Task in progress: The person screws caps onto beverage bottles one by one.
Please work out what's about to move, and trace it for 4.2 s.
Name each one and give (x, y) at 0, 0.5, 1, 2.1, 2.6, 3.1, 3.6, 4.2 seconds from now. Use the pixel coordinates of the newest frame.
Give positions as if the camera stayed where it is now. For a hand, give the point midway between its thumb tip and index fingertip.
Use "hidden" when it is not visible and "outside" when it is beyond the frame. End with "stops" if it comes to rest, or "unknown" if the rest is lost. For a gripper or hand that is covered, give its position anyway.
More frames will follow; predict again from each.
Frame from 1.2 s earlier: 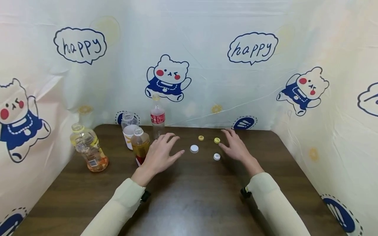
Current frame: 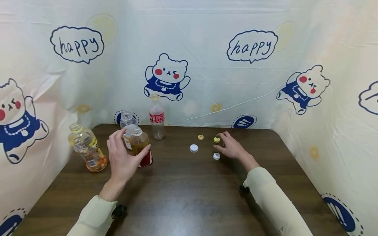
amber tea bottle with red label: (141, 147) (141, 147) (141, 148) (149, 145) (157, 147) (164, 147) (171, 147) (178, 147)
small white bottle cap: (217, 156) (217, 156) (216, 156) (219, 153) (217, 151) (217, 150) (215, 145) (208, 140)
left hand: (132, 138) (135, 137) (134, 137) (146, 137) (155, 137) (163, 138) (171, 141) (179, 143)
right hand: (210, 141) (208, 152) (206, 158) (210, 154) (210, 152) (210, 151) (208, 147) (201, 142)

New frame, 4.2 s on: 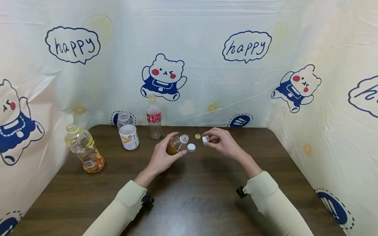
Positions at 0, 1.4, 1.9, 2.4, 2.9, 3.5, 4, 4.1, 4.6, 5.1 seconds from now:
amber tea bottle with red label: (176, 146) (184, 148) stops
small white bottle cap: (206, 139) (193, 140) stops
left hand: (177, 143) (184, 146) stops
right hand: (198, 141) (187, 142) stops

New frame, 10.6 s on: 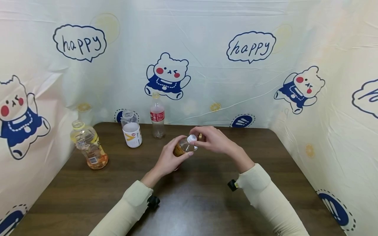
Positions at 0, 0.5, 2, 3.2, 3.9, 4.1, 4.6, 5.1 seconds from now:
amber tea bottle with red label: (182, 147) (182, 148) (173, 139) (175, 133) stops
small white bottle cap: (192, 138) (193, 139) (174, 125) (172, 119) stops
left hand: (184, 145) (185, 145) (169, 131) (165, 126) (131, 129) (116, 129) (78, 129) (76, 132)
right hand: (184, 141) (185, 140) (203, 142) (214, 138) (212, 137) (210, 138) (206, 137) (207, 139)

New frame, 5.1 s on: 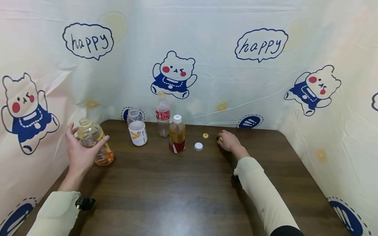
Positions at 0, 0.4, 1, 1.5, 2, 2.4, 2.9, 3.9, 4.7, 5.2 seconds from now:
large clear bottle with yellow label: (95, 142) (96, 142) (103, 140) (114, 140) (128, 142) (135, 142) (143, 142) (174, 142) (191, 142) (191, 143)
bright yellow bottle cap: (220, 139) (222, 139) (223, 139) (220, 136) (217, 133) (216, 132) (217, 128) (208, 131) (202, 129) (202, 130)
left hand: (83, 129) (87, 131) (96, 130) (110, 129) (124, 133) (131, 134) (140, 134) (173, 137) (188, 141) (189, 141)
right hand: (213, 140) (215, 140) (216, 140) (213, 137) (211, 134) (209, 133) (208, 129) (199, 131) (195, 131) (194, 132)

